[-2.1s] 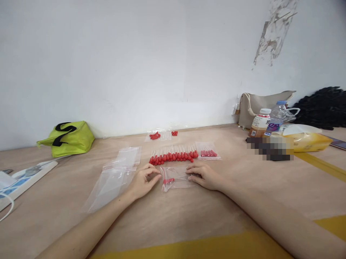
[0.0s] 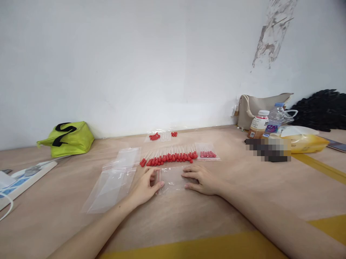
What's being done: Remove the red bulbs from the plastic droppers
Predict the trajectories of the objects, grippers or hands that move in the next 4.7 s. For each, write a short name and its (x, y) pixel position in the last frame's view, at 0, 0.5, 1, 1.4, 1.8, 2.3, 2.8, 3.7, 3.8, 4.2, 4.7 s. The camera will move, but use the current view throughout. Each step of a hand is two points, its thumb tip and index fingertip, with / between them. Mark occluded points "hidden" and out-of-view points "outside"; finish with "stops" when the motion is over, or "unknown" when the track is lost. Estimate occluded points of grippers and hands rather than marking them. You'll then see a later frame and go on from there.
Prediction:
clear zip bag: (175, 179) (135, 178) (112, 188) (106, 189) stops
clear zip bag: (207, 151) (207, 151) (206, 151) (199, 155) (183, 165) (170, 181) (167, 187) (167, 188) (167, 188) (165, 188) (170, 185)
left hand: (164, 183)/(162, 171) (127, 157)/(129, 160) (124, 166)/(125, 167) (119, 162)/(122, 158) (149, 163)/(152, 158) (169, 186)/(174, 176) (174, 174)/(181, 173) (174, 172)/(178, 178) (176, 174)/(178, 179) (176, 175)/(173, 179) (171, 180)/(176, 171)
right hand: (187, 187)/(182, 176) (203, 156)/(203, 156) (206, 154)/(215, 155) unknown

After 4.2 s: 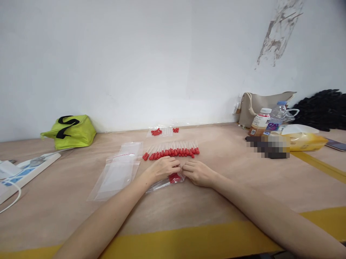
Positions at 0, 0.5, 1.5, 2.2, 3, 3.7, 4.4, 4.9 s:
clear zip bag: (168, 180) (173, 177) (173, 174) (177, 173) stops
bunch of red-bulb droppers: hidden hidden (176, 174) (181, 172) (206, 148) (202, 149) stops
left hand: (177, 169)/(175, 172) (173, 172)/(178, 165) (173, 180)/(177, 166) (174, 180)/(176, 168) (171, 180)/(176, 168) (171, 180)/(175, 169) (171, 180)/(175, 169) (171, 177)/(174, 168)
right hand: (184, 173)/(183, 176) (184, 170)/(180, 170) (182, 180)/(180, 170) (187, 180)/(186, 171) (212, 144)/(211, 144) (201, 152)/(200, 150) (200, 157)/(203, 146) (186, 169)/(184, 170)

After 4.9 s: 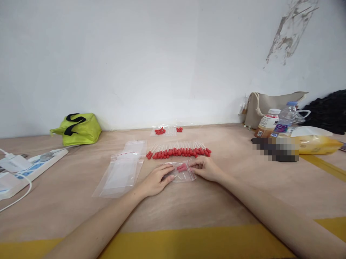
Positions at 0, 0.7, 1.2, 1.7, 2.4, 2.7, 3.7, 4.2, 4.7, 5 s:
clear zip bag: (180, 173) (180, 174) (178, 172) (178, 172) (179, 172) (179, 172) (140, 158) (120, 172) (113, 173) (113, 173)
bunch of red-bulb droppers: (180, 168) (184, 174) (189, 169) (211, 137) (204, 149) (204, 149) (207, 149) (207, 149) (207, 149) hidden
left hand: (174, 176)/(177, 168) (175, 185)/(179, 169) (171, 185)/(173, 169) unknown
right hand: (189, 169)/(187, 170) (191, 181)/(192, 173) (193, 174)/(193, 168) (217, 138)/(216, 134) (201, 156)/(198, 149) (199, 156)/(197, 153) (187, 185)/(179, 175) (187, 185)/(180, 177) (189, 173)/(183, 169) (190, 164)/(188, 149)

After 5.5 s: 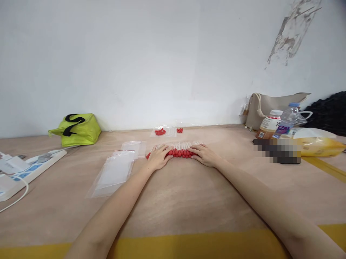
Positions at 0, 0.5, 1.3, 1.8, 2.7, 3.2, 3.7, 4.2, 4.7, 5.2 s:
red dropper bulb: hidden (167, 154) (175, 167) (175, 169) (157, 163) stops
clear dropper tube: hidden (170, 149) (183, 168) (184, 169) (186, 164) (183, 170) stops
red dropper bulb: hidden hidden hidden hidden hidden hidden hidden (154, 149) (175, 165) (175, 168)
clear dropper tube: hidden hidden hidden hidden hidden hidden hidden (160, 146) (184, 165) (182, 168)
left hand: (172, 156)/(173, 148) (169, 160)/(173, 152) (177, 169)/(178, 165) (176, 169)/(174, 170) (158, 165)/(158, 162) (161, 164)/(155, 161) (162, 157)/(156, 154) (155, 149)/(152, 151) (172, 167)/(172, 165) (177, 170)/(178, 166)
right hand: (192, 157)/(187, 150) (193, 160)/(191, 149) (183, 167)/(182, 167) (184, 168)/(183, 170) (187, 161)/(188, 164) (176, 178)/(180, 165) (177, 180)/(178, 161) (186, 165)/(187, 157) (184, 169)/(180, 158) (184, 169)/(181, 168)

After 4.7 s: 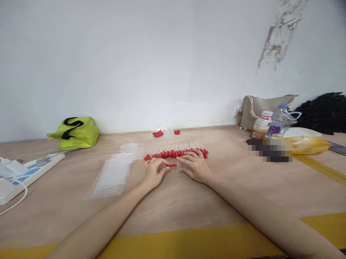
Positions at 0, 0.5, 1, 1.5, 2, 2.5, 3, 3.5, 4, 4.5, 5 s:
red dropper bulb: (172, 165) (172, 168) (172, 172) (156, 166) (148, 164) (151, 165) stops
red dropper bulb: hidden hidden hidden hidden hidden hidden hidden (165, 155) (162, 155) (171, 167) (172, 172)
clear dropper tube: hidden hidden hidden hidden hidden hidden hidden hidden (168, 151) (180, 167) (180, 171)
left hand: (169, 167)/(169, 166) (174, 170)/(175, 166) (172, 172)/(172, 175) (158, 168)/(161, 169) (151, 165)/(148, 164) (155, 162)/(151, 165) (151, 161)/(149, 163) (172, 156)/(170, 155) (164, 157)/(166, 155) (169, 170)/(170, 168) (175, 174)/(173, 172)
right hand: (181, 169)/(177, 158) (181, 169)/(178, 168) (181, 172)/(180, 173) (189, 166)/(187, 167) (188, 163)/(188, 166) (177, 172)/(180, 167) (176, 177)/(175, 168) (177, 178)/(177, 165) (181, 169)/(181, 157) (182, 168)/(178, 164) (182, 171)/(180, 171)

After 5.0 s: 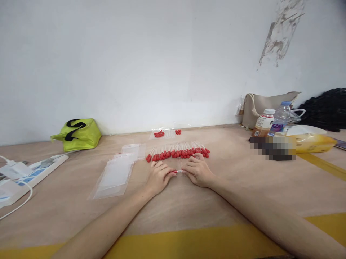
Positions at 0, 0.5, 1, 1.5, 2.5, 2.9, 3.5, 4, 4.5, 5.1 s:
red dropper bulb: (174, 172) (174, 173) (161, 164) (145, 165) hidden hidden hidden hidden hidden hidden
clear dropper tube: (181, 171) (181, 173) (186, 161) (187, 164) (186, 172) (186, 172) hidden hidden hidden hidden
clear dropper with red bulb: hidden hidden hidden hidden (173, 153) (176, 152) (177, 167) (179, 168) (180, 170) (181, 173)
left hand: (176, 174)/(175, 172) (174, 175)/(171, 177) (160, 164)/(164, 162) (149, 165)/(146, 164) (175, 158)/(172, 157) (179, 153)/(175, 154) (170, 169)/(170, 168) (175, 173)/(176, 165) (176, 171)/(179, 171) (174, 173)/(176, 176)
right hand: (184, 171)/(182, 171) (184, 173)/(183, 174) (192, 162)/(190, 163) (191, 162)/(190, 164) (188, 164)/(188, 163) (187, 171)/(193, 170) (185, 170)/(181, 162) (185, 169)/(182, 168) (186, 171)/(182, 170) (188, 171)/(185, 172)

